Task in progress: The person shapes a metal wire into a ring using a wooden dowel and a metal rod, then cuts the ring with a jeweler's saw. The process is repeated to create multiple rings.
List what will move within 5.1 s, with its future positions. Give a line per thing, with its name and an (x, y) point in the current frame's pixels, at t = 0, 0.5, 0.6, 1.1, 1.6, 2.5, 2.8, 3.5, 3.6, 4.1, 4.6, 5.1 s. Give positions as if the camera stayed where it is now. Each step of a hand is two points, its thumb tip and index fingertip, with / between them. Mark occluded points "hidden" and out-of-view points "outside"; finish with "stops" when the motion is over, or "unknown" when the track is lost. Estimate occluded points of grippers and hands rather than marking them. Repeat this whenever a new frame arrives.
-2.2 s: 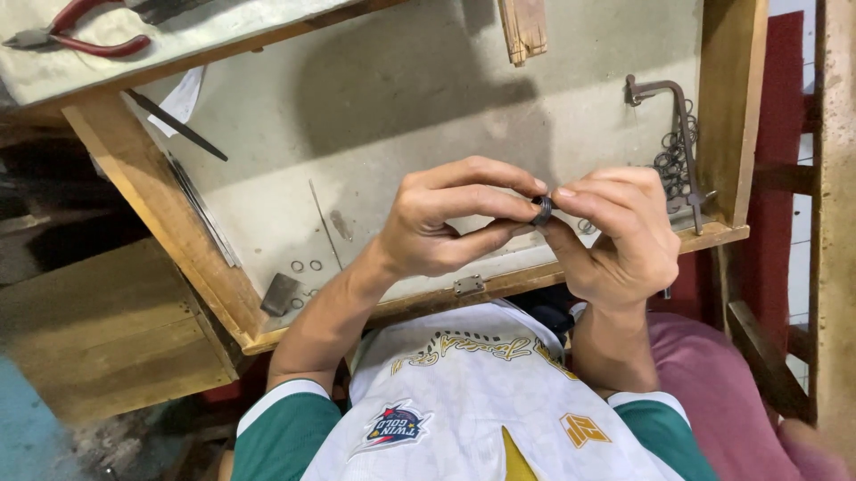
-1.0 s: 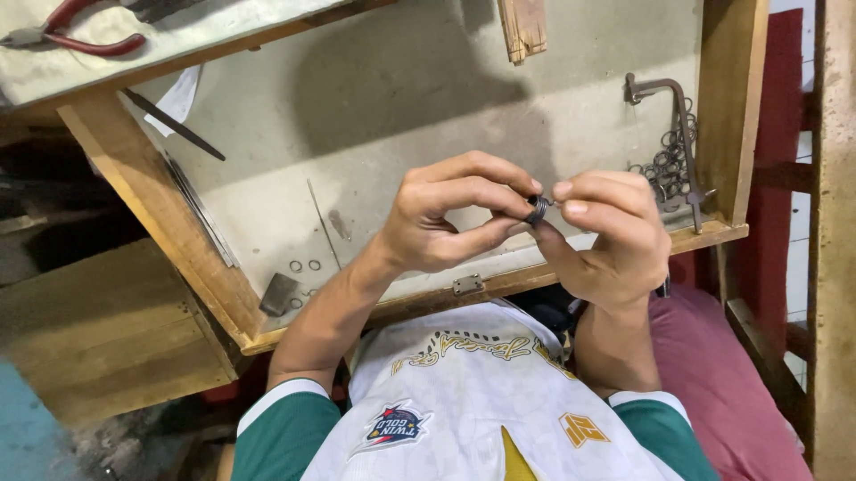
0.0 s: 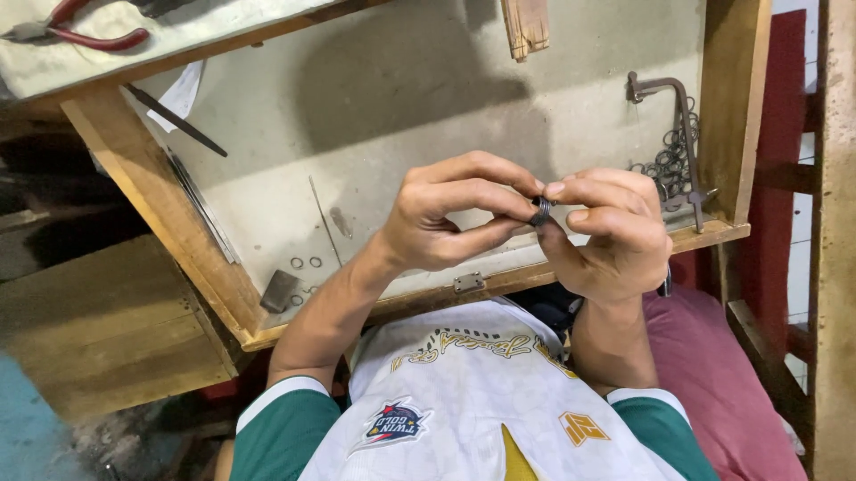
dark wire coil: (540, 211) (537, 214) (536, 216) (539, 215) (540, 213) (540, 217) (541, 219) (536, 224) (536, 225) (534, 227) (516, 205) (507, 189)
left hand: (534, 217)/(536, 219) (529, 222)/(532, 214) (527, 221)/(533, 214) (533, 221)/(538, 219) (530, 220)/(533, 220) (532, 222)/(535, 223) (532, 223)/(535, 226) (525, 231)/(526, 232) (525, 233)/(526, 232) (524, 236)/(526, 235) (509, 213)/(509, 209) (501, 198)/(498, 195)
right hand: (532, 211)/(568, 218) (528, 196)/(536, 194) (526, 198)/(536, 194) (536, 198)/(550, 198) (535, 207)/(552, 209) (536, 203)/(547, 216) (539, 202)/(550, 223) (525, 213)/(562, 226) (527, 212)/(562, 226) (527, 219)/(548, 225) (616, 112)/(625, 100) (733, 2)/outside

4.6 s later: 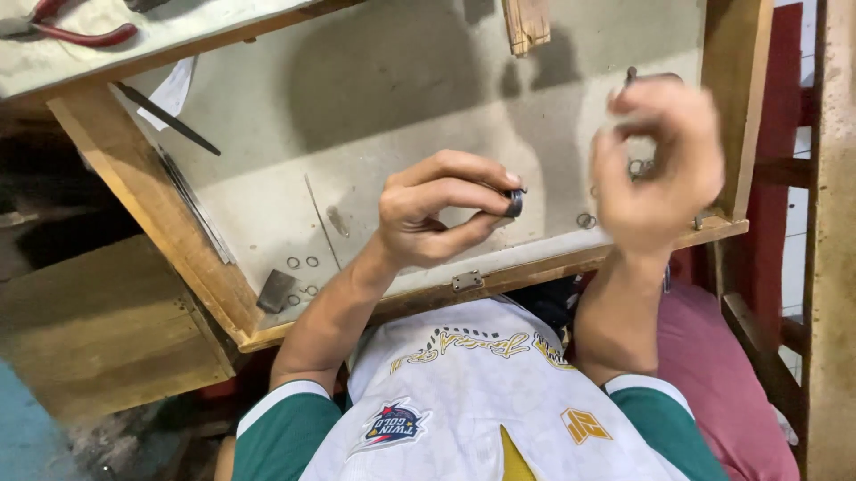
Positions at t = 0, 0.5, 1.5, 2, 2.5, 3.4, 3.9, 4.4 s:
dark wire coil: (515, 203) (506, 187) (521, 165) (522, 166) (521, 168) stops
left hand: (507, 211)/(508, 207) (499, 196)/(496, 193) (515, 185)/(515, 172) (515, 187)/(515, 174) stops
right hand: (615, 107)/(625, 95) outside (548, 194)/(567, 190) (538, 187)/(560, 195) (533, 189)/(555, 199) stops

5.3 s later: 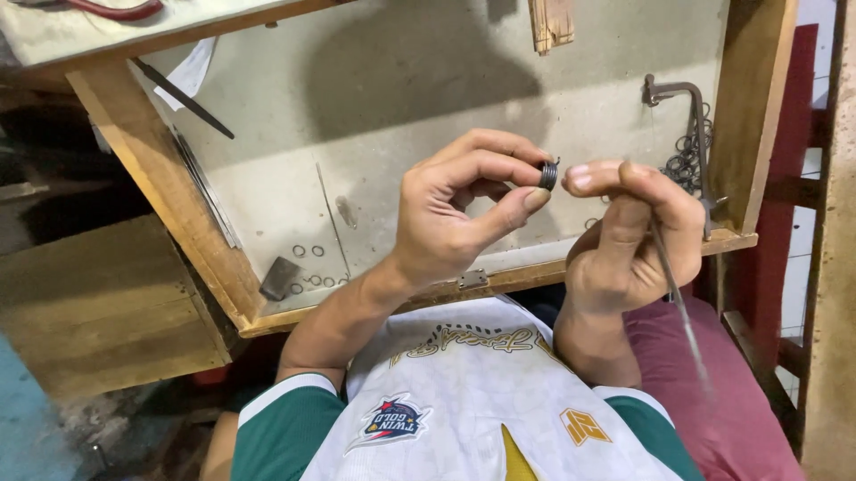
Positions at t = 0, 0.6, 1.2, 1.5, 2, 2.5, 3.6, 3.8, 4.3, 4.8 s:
dark wire coil: (548, 175) (503, 246) (495, 260) (505, 245) (537, 195) (528, 210) (501, 235) (518, 211) (499, 229) (506, 222)
long gray needle file: (675, 294) (570, 297) (557, 308) (563, 295) (578, 249) (559, 258) (533, 294) (544, 272) (527, 290) (537, 284)
left hand: (542, 197)/(539, 183) (488, 249)/(497, 239) (479, 261)/(489, 253) (489, 249)/(498, 239) (522, 208)/(529, 197) (512, 219)/(519, 209) (487, 235)/(501, 227) (503, 218)/(518, 206) (484, 230)/(498, 223) (490, 221)/(505, 216)
right hand: (628, 193)/(625, 176) (502, 244)/(543, 237) (475, 257)/(533, 263) (496, 249)/(541, 240) (529, 209)/(566, 188) (513, 217)/(553, 207) (487, 241)/(532, 237) (506, 221)/(546, 215) (489, 240)/(527, 236) (493, 231)/(536, 227)

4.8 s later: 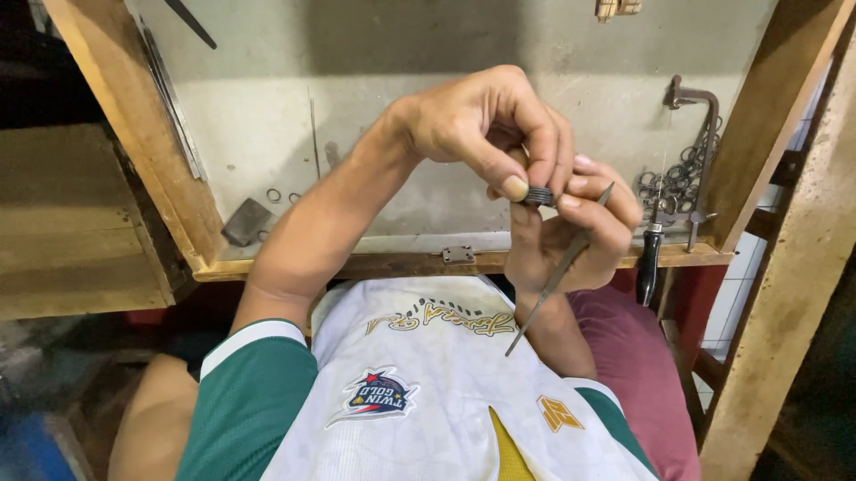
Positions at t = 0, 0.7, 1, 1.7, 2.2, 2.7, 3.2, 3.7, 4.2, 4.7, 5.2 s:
dark wire coil: (539, 196) (567, 173) (570, 167) (605, 129) (609, 101) (600, 31) (604, 29) stops
long gray needle file: (562, 269) (570, 232) (574, 232) (604, 216) (610, 194) (602, 143) (607, 136) (616, 131) (700, 112) (751, 93) (756, 93)
left hand: (525, 193)/(536, 191) (560, 179)/(569, 177) (563, 173)/(569, 170) unknown
right hand: (525, 204)/(571, 208) (551, 178)/(583, 179) (553, 172)/(591, 168) (595, 140)/(624, 132) (598, 116)/(625, 107) (597, 42)/(616, 35) (601, 36)/(622, 32) (616, 42)/(636, 26) (641, 47)/(646, 35) (639, 24)/(653, 17) (642, 20)/(650, 22)

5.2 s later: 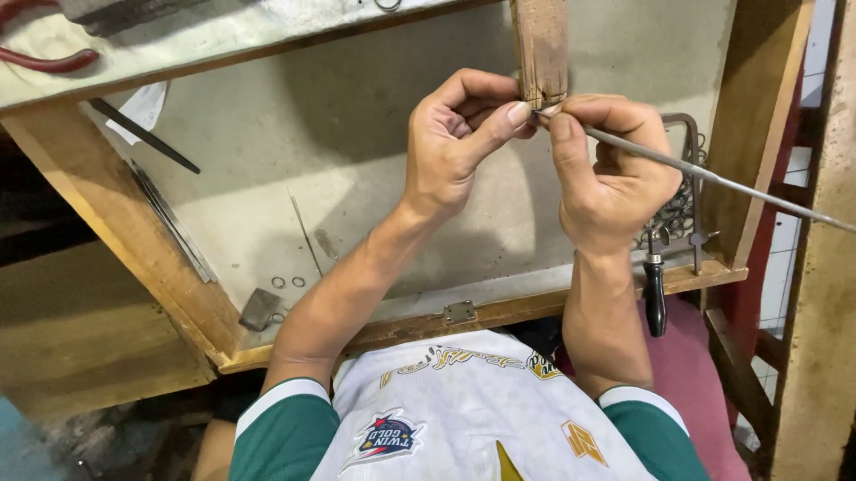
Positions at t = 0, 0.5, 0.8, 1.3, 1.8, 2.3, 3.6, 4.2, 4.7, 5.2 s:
dark wire coil: (535, 115) (535, 116) (536, 117) (535, 116) (535, 117) (534, 116) (533, 116) (537, 113) (518, 167) (513, 196)
long gray needle file: (693, 170) (690, 166) (688, 165) (688, 167) (687, 178) (687, 182) (690, 203) (707, 67) hidden hidden
left hand: (523, 112)/(516, 96) (524, 114)/(515, 98) (524, 113)/(515, 97) (524, 114)/(517, 98) (523, 113)/(518, 97) (524, 112)/(517, 96) (523, 113)/(516, 96) (522, 116)/(513, 96) (504, 165)/(512, 155) (506, 217)/(513, 164)
right hand: (565, 112)/(575, 111) (562, 109)/(575, 115) (560, 110)/(576, 116) (559, 111)/(574, 117) (561, 113)/(575, 118) (558, 112)/(571, 122) (559, 115)/(570, 116) (659, 50)/(633, 77) (843, 52)/outside (642, 262)/(669, 266)

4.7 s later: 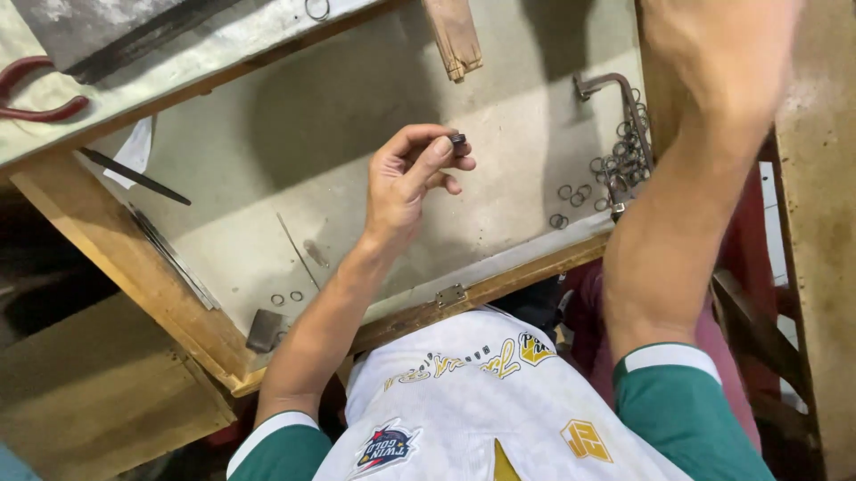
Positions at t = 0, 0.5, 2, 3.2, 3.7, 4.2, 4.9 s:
dark wire coil: (459, 143) (452, 161) (465, 99) (465, 104) (463, 101) (465, 102) (462, 94)
jeweler's saw with black handle: (642, 150) (633, 166) (504, 13) (516, 18) (514, 13) (521, 18) (586, 68)
left hand: (445, 142)/(453, 134) (450, 180)/(447, 134) (450, 102)/(453, 104) (449, 94)/(463, 104) stops
right hand: (711, 4)/(727, 23) (602, 222)/(628, 222) (473, 99)/(483, 101) (476, 97)/(487, 103) (470, 97)/(479, 101) (473, 100)/(481, 102) (509, 165)/(517, 123)

